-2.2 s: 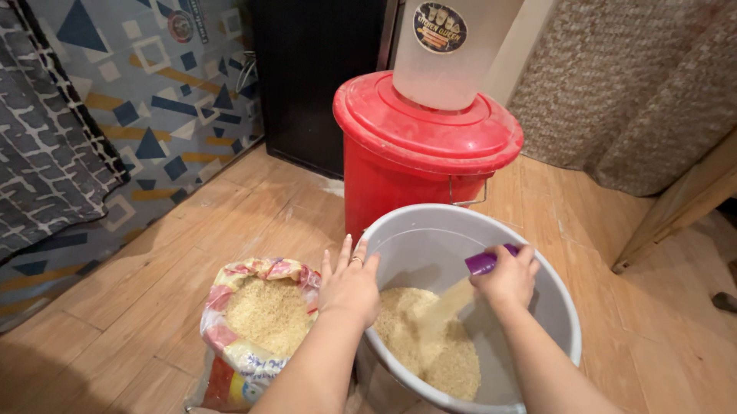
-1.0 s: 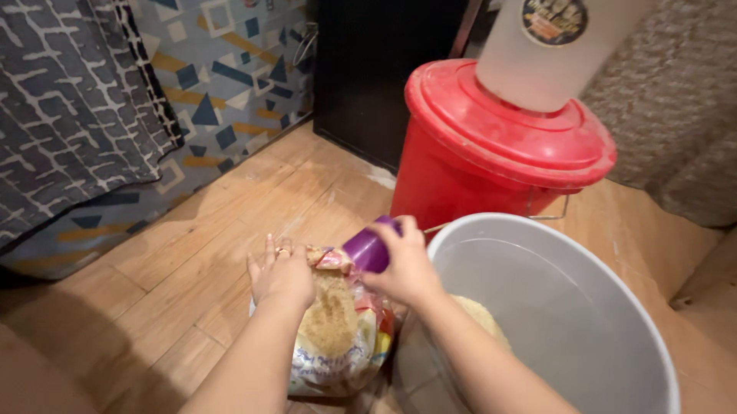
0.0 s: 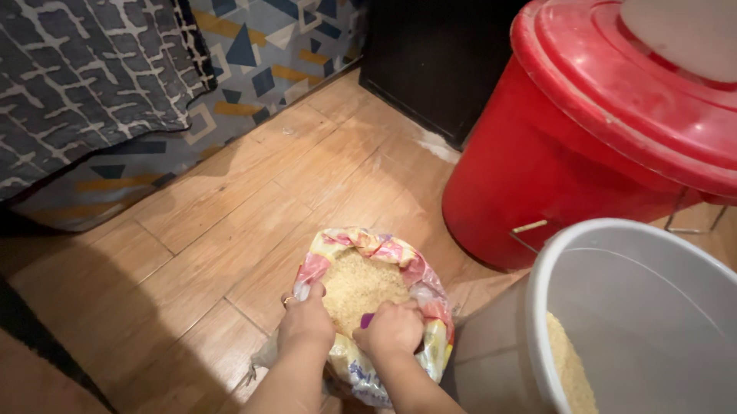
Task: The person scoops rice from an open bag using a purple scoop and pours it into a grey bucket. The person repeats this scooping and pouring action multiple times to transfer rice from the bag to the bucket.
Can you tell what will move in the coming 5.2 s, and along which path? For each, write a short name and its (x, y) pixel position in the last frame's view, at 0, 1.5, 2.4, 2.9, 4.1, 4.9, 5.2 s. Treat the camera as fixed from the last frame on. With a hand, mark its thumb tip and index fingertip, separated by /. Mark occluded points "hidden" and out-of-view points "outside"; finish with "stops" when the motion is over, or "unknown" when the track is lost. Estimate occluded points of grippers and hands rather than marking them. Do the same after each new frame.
purple plastic scoop cup: (370, 321) (395, 292) outside (695, 384) (615, 246) (356, 283) (356, 287)
left hand: (315, 314)/(321, 290) (337, 271)/(340, 247) (591, 352)/(582, 276) (557, 374)/(537, 281) (428, 267)/(400, 212) (323, 290)/(312, 253) (325, 294)/(311, 261)
right hand: (359, 334)/(390, 315) (417, 287)/(406, 279) outside (697, 388)/(714, 358) (565, 284)/(638, 222) (349, 310)/(355, 267) (353, 319)/(349, 283)

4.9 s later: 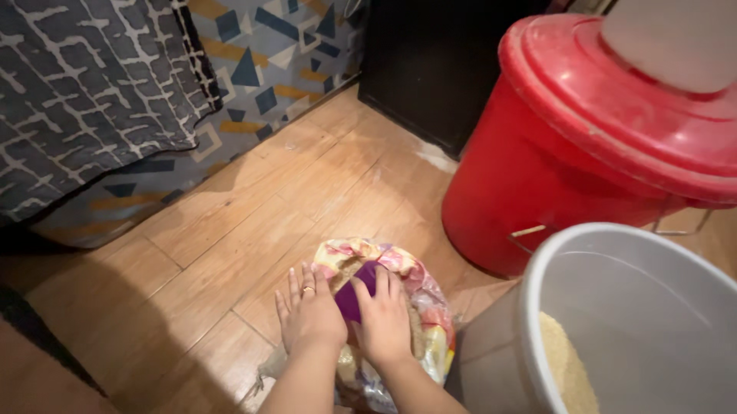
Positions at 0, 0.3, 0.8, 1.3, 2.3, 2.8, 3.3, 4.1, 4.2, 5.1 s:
purple plastic scoop cup: (357, 292) (357, 296) (360, 322) (372, 310) (631, 272) (700, 376) (696, 375) outside outside (380, 301)
left hand: (326, 300)/(314, 265) (328, 305)/(313, 272) (330, 309)/(314, 264) (326, 301)/(315, 253) (489, 312)/(484, 238) (583, 350)/(577, 285) (579, 350)/(566, 283) (538, 319)/(524, 258) (513, 307)/(497, 249) (333, 303)/(327, 269)
right hand: (351, 319)/(356, 277) (356, 329)/(350, 293) (354, 336)/(355, 310) (387, 303)/(383, 303) (709, 283)/(657, 264) (732, 374)/(719, 359) (693, 379)/(720, 349) (705, 354)/outside (689, 334)/outside (381, 328)/(364, 303)

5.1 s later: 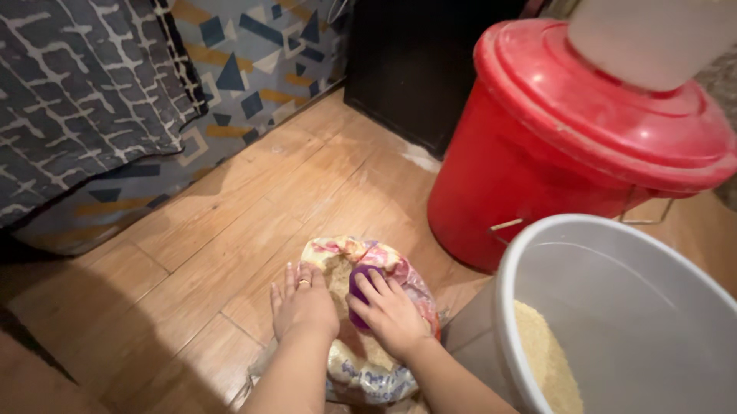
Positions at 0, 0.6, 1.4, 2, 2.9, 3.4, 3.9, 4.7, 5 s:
purple plastic scoop cup: (365, 293) (360, 316) (363, 302) (426, 267) (693, 329) outside (725, 296) (406, 269) (365, 280)
left hand: (319, 297)/(312, 264) (325, 305)/(312, 262) (318, 296)/(312, 249) (363, 266)/(351, 224) (585, 324)/(573, 268) (577, 318)/(564, 265) (531, 295)/(519, 241) (331, 287)/(325, 239) (311, 295)/(310, 254)
right hand: (367, 320)/(350, 296) (353, 339)/(365, 313) (376, 291)/(375, 294) (462, 252)/(449, 259) (720, 328)/(728, 323) (706, 344)/outside (683, 320)/(733, 282) (392, 300)/(409, 243) (355, 312)/(369, 257)

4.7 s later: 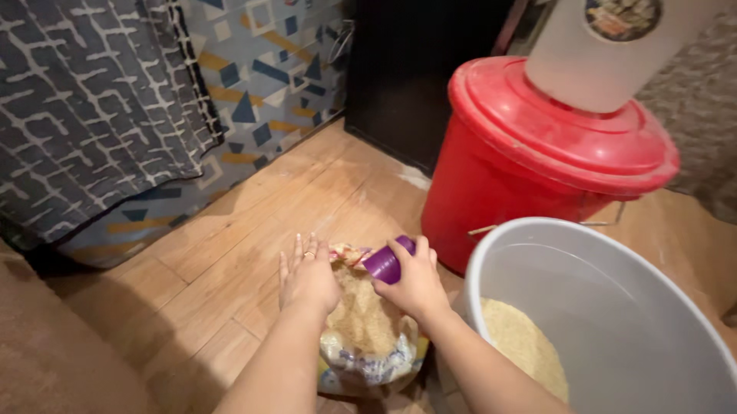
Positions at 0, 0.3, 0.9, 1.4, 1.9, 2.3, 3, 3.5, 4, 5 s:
purple plastic scoop cup: (388, 261) (357, 275) (338, 291) (341, 311) (348, 300) (360, 266) (577, 246) (588, 293) (547, 301) (515, 244)
left hand: (326, 279)/(322, 240) (310, 288)/(310, 255) (317, 295)/(311, 266) (318, 293)/(311, 263) (315, 285)/(311, 256) (317, 268)/(313, 234) (447, 281)/(446, 227) (483, 314)/(488, 269) (484, 308)/(481, 269) (392, 286)/(382, 247)
right hand: (376, 287)/(390, 240) (348, 303)/(360, 257) (344, 319)/(330, 283) (337, 333)/(334, 303) (357, 292)/(351, 295) (380, 258)/(370, 263) (617, 252)/(586, 244) (602, 294)/(615, 288) (546, 320)/(558, 277) (498, 265)/(534, 219)

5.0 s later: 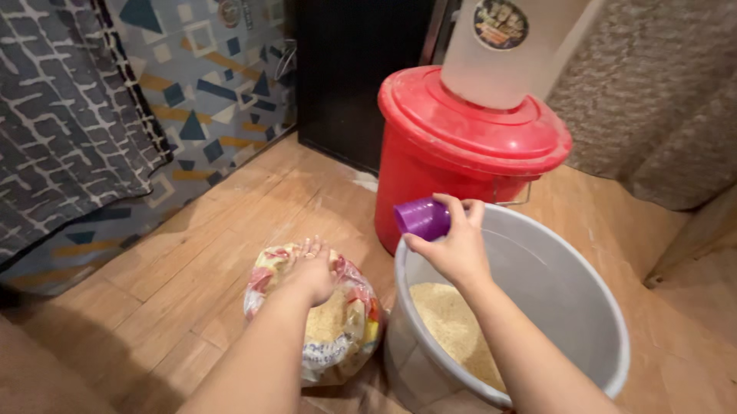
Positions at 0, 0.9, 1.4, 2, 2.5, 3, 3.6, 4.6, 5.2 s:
purple plastic scoop cup: (423, 220) (289, 285) (295, 289) (295, 307) (303, 283) (330, 230) (495, 252) (549, 268) (437, 223)
left hand: (331, 274)/(322, 240) (257, 296)/(246, 265) (265, 292)/(251, 269) (263, 309)/(249, 264) (258, 274)/(257, 246) (283, 254)/(277, 221) (394, 287)/(394, 235) (398, 280)/(400, 236) (335, 271)/(329, 233)
right hand: (409, 239)/(437, 197) (284, 307)/(290, 276) (280, 301)/(296, 281) (292, 304)/(300, 295) (310, 278)/(309, 276) (345, 225)/(342, 227) (511, 247)/(509, 237) (550, 285)/(541, 265) (425, 230)/(453, 203)

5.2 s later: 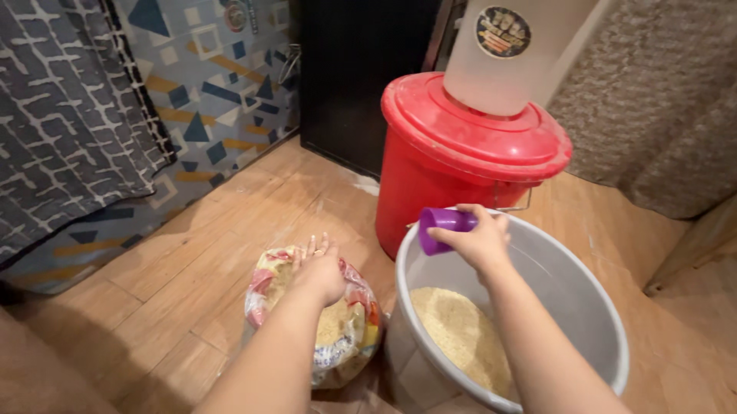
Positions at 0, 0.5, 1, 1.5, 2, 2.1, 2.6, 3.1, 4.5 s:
purple plastic scoop cup: (443, 230) (328, 253) (306, 301) (306, 310) (313, 323) (306, 319) (302, 282) (349, 231) (592, 281)
left hand: (339, 278)/(333, 239) (276, 285)/(279, 252) (261, 301)/(266, 267) (265, 291)/(268, 268) (254, 295)/(262, 269) (255, 295)/(263, 269) (261, 276)/(265, 245) (289, 239)/(282, 216) (439, 266)/(437, 241)
right hand: (432, 237)/(460, 210) (329, 285)/(325, 239) (317, 323)/(297, 303) (312, 324)/(306, 307) (307, 322)/(308, 315) (307, 312)/(307, 309) (316, 274)/(316, 274) (370, 223)/(363, 225) (584, 286)/(604, 268)

